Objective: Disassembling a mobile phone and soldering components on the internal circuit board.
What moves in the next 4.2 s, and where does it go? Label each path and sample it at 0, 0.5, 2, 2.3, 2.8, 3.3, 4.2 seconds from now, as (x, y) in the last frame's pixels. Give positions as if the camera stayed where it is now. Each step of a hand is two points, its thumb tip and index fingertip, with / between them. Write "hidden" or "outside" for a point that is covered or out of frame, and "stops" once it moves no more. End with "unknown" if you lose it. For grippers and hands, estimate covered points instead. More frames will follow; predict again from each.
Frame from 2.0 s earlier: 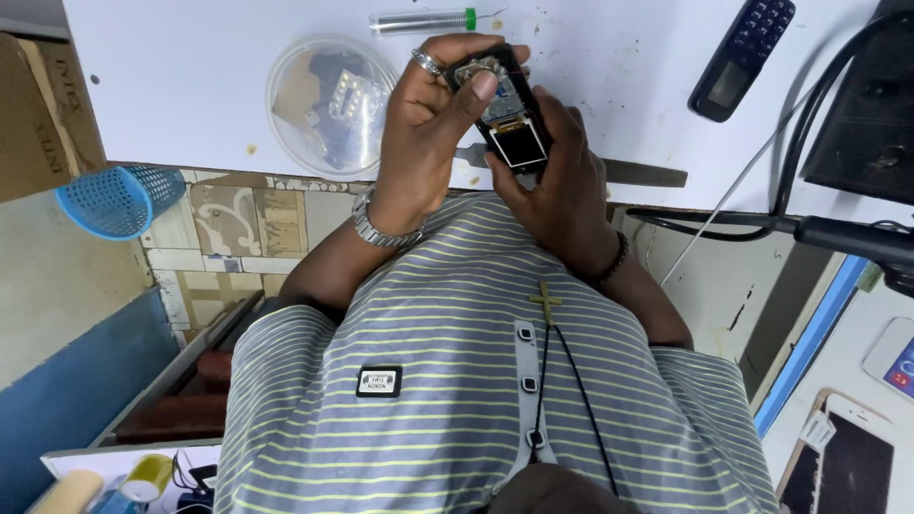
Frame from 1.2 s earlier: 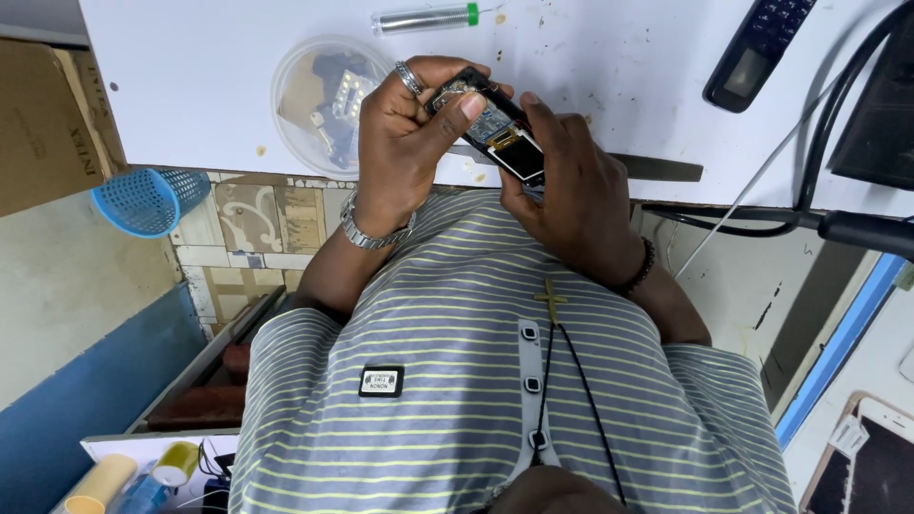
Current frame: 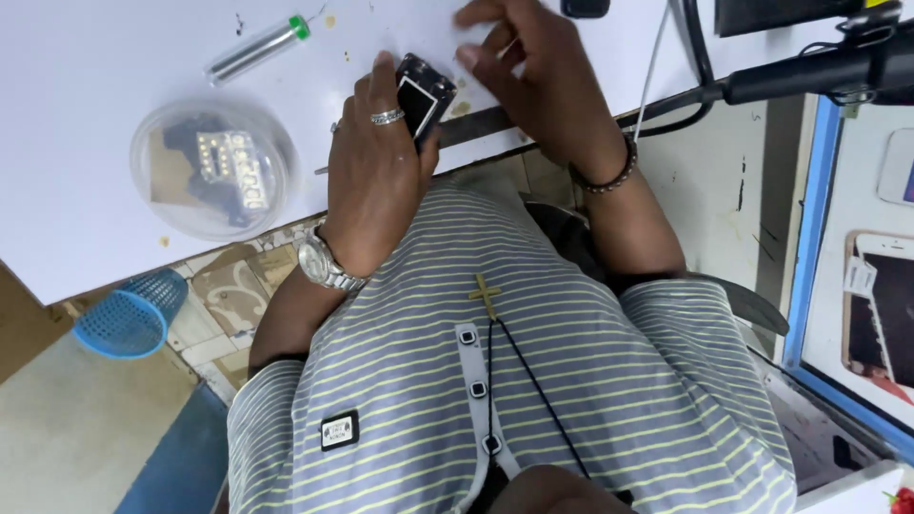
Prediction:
black phone with exposed circuit board: (411, 106) (406, 84) (357, 111) stops
dark blue keypad phone: (586, 7) (535, 5) (296, 89) (294, 72) (307, 60) (384, 74) hidden
dark blue phone back cover: hidden hidden (306, 61) outside (507, 39) (516, 39) (516, 39)
teal phone battery: hidden hidden (330, 108) (327, 103) (332, 100) (394, 127) (561, 6)
left hand: (437, 126)/(388, 58) (450, 114)/(384, 38) (309, 122)/(229, 39) (275, 102)/(275, 12) (281, 90)/(298, 10) (373, 105)/(379, 39) (445, 3)/(424, 30)
right hand: (466, 51)/(460, 22) outside (411, 142)/(364, 88) (551, 23)/outside (510, 74)/(535, 4) (373, 177)/(402, 90) outside

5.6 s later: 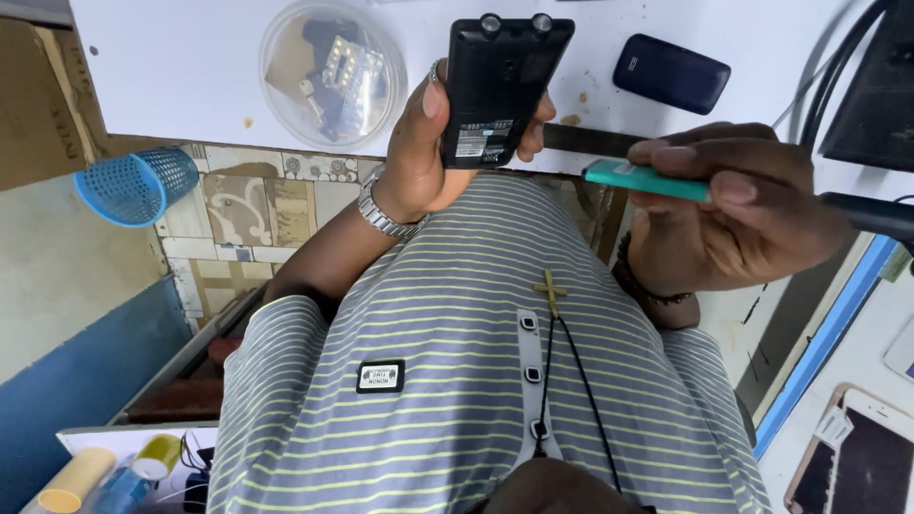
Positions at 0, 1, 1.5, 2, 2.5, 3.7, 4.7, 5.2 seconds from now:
black phone with exposed circuit board: (500, 91) (493, 40) (549, 19) (542, 57) (551, 66) (540, 48) (538, 58) (501, 49)
teal phone battery: (647, 181) (485, 103) hidden hidden hidden hidden hidden hidden
left hand: (435, 96)/(531, 75) (437, 53)/(522, 40) (506, 72)/outside (518, 109)/(496, 16) (522, 113)/(507, 26) (518, 80)/(509, 5) (512, 98)/(502, 16) (474, 126)/(438, 9)
right hand: (642, 185)/(706, 178) (459, 146)/(485, 93) (519, 108)/(547, 20) (558, 108)/(543, 55) (557, 114)/(551, 66) (540, 91)/(542, 52) (543, 103)/(539, 59) (513, 130)/(508, 61)

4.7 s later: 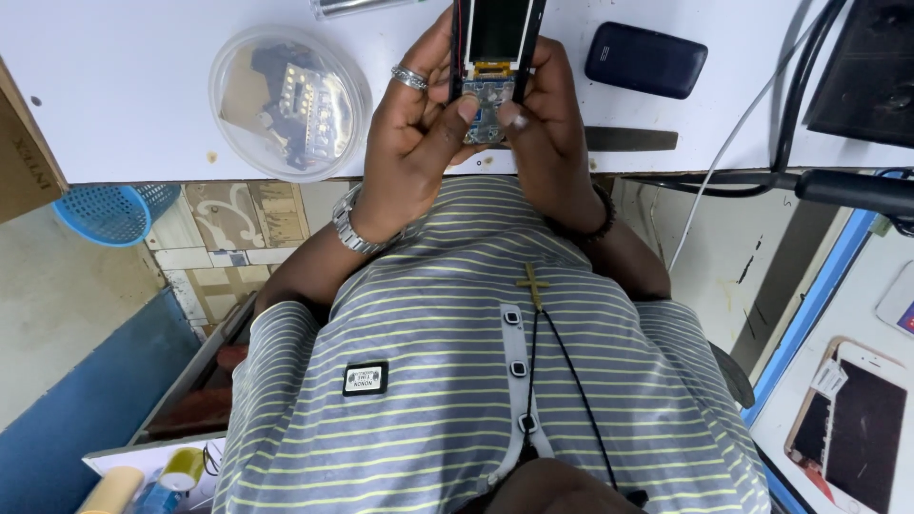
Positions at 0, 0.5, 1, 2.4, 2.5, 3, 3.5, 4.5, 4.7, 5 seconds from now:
black phone with exposed circuit board: (494, 60) (450, 71) (468, 74) (490, 39) (491, 37) (493, 39) (491, 39) (438, 44) stops
left hand: (473, 101)/(452, 12) (429, 151)/(371, 29) (441, 158)/(396, 44) (469, 92)/(448, 13) (469, 91)/(449, 13) (470, 92)/(446, 14) (468, 90)/(447, 12) (442, 69)/(430, 27) stops
right hand: (505, 108)/(497, 56) (470, 154)/(458, 75) (484, 149)/(476, 86) (496, 84)/(492, 46) (497, 84)/(492, 46) (496, 85)/(491, 45) (494, 83)/(493, 44) (556, 180)/(501, 140) (598, 283)/(545, 197) (511, 199)/(484, 176)

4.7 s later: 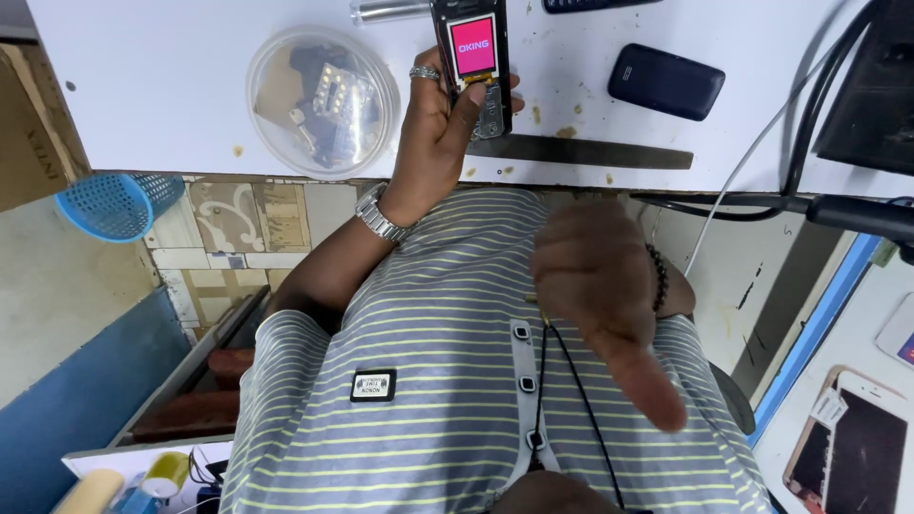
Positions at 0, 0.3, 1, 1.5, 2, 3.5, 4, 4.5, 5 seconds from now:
black phone with exposed circuit board: (477, 64) (477, 70) (475, 70) (475, 70) (468, 70) (488, 100) (500, 102) (478, 88) (483, 84)
left hand: (479, 91)/(471, 51) (481, 96)/(471, 53) (478, 98)/(468, 53) (480, 98)/(469, 54) (472, 95)/(463, 51) (498, 147)/(518, 99) (507, 156)/(512, 100) (475, 160)/(469, 71) (482, 153)/(472, 64)
right hand: (630, 300)/(574, 218) (548, 217)/(513, 195) (489, 133)/(517, 157) (490, 135)/(520, 160) (549, 141)/(522, 158) (498, 167)/(502, 170) (495, 191)/(509, 181) (493, 180)/(490, 182) (492, 173)/(497, 178)

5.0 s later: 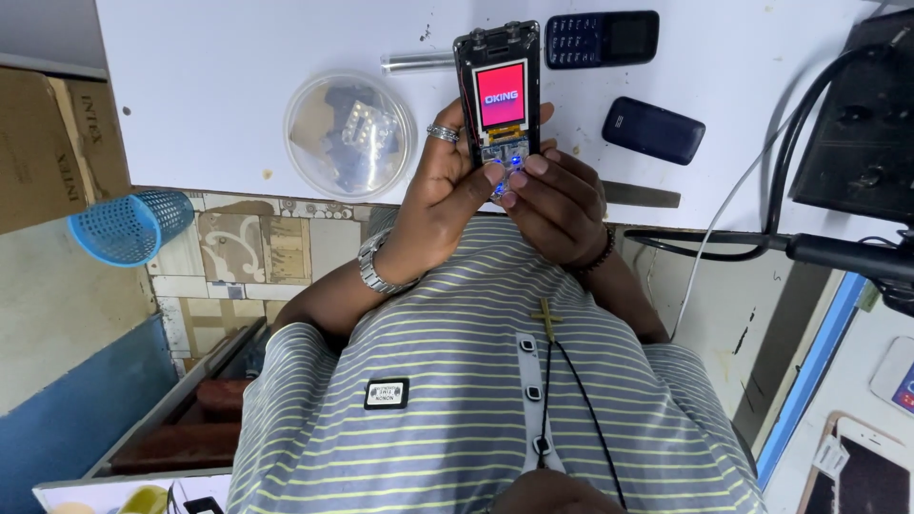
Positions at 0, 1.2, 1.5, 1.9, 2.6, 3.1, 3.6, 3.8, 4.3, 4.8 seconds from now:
black phone with exposed circuit board: (501, 111) (542, 147) (539, 144) (538, 139) (501, 94) (502, 95) (501, 93) (500, 94) (499, 95) (490, 90)
left hand: (499, 168)/(494, 92) (510, 179)/(514, 151) (510, 175)/(519, 149) (505, 170)/(516, 135) (505, 154)/(498, 88) (506, 156)/(498, 91) (505, 155)/(498, 88) (504, 155)/(498, 88) (503, 154)/(497, 89) (503, 169)/(485, 80)
right hand: (504, 194)/(510, 196) (513, 165)/(510, 184) (512, 157)/(505, 175) (513, 156)/(510, 181) (500, 184)/(502, 188) (500, 186)/(502, 188) (501, 184)/(502, 186) (500, 183)/(502, 186) (500, 184)/(502, 186) (501, 177)/(537, 175)

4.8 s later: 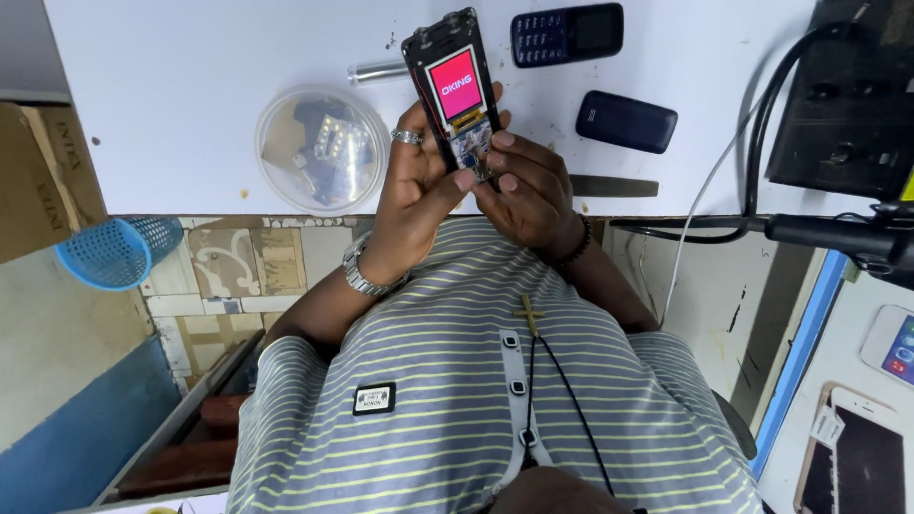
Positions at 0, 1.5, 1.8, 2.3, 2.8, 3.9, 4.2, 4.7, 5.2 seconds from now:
black phone with exposed circuit board: (457, 97) (484, 101) (482, 104) (481, 113) (486, 119) (484, 114) (483, 112) (455, 122) (439, 127)
left hand: (475, 175)/(451, 88) (502, 179)/(486, 91) (494, 169)/(498, 98) (481, 161)/(491, 103) (489, 162)/(490, 99) (478, 158)/(493, 107) (476, 156)/(487, 92) (411, 133)/(458, 89) (391, 125)/(460, 104)
right hand: (477, 181)/(509, 179) (488, 175)/(489, 147) (482, 176)/(487, 153) (532, 227)/(535, 160) (509, 215)/(510, 150) (506, 199)/(511, 130) (509, 203)/(510, 131) (495, 226)/(479, 149) (474, 188)/(470, 153)

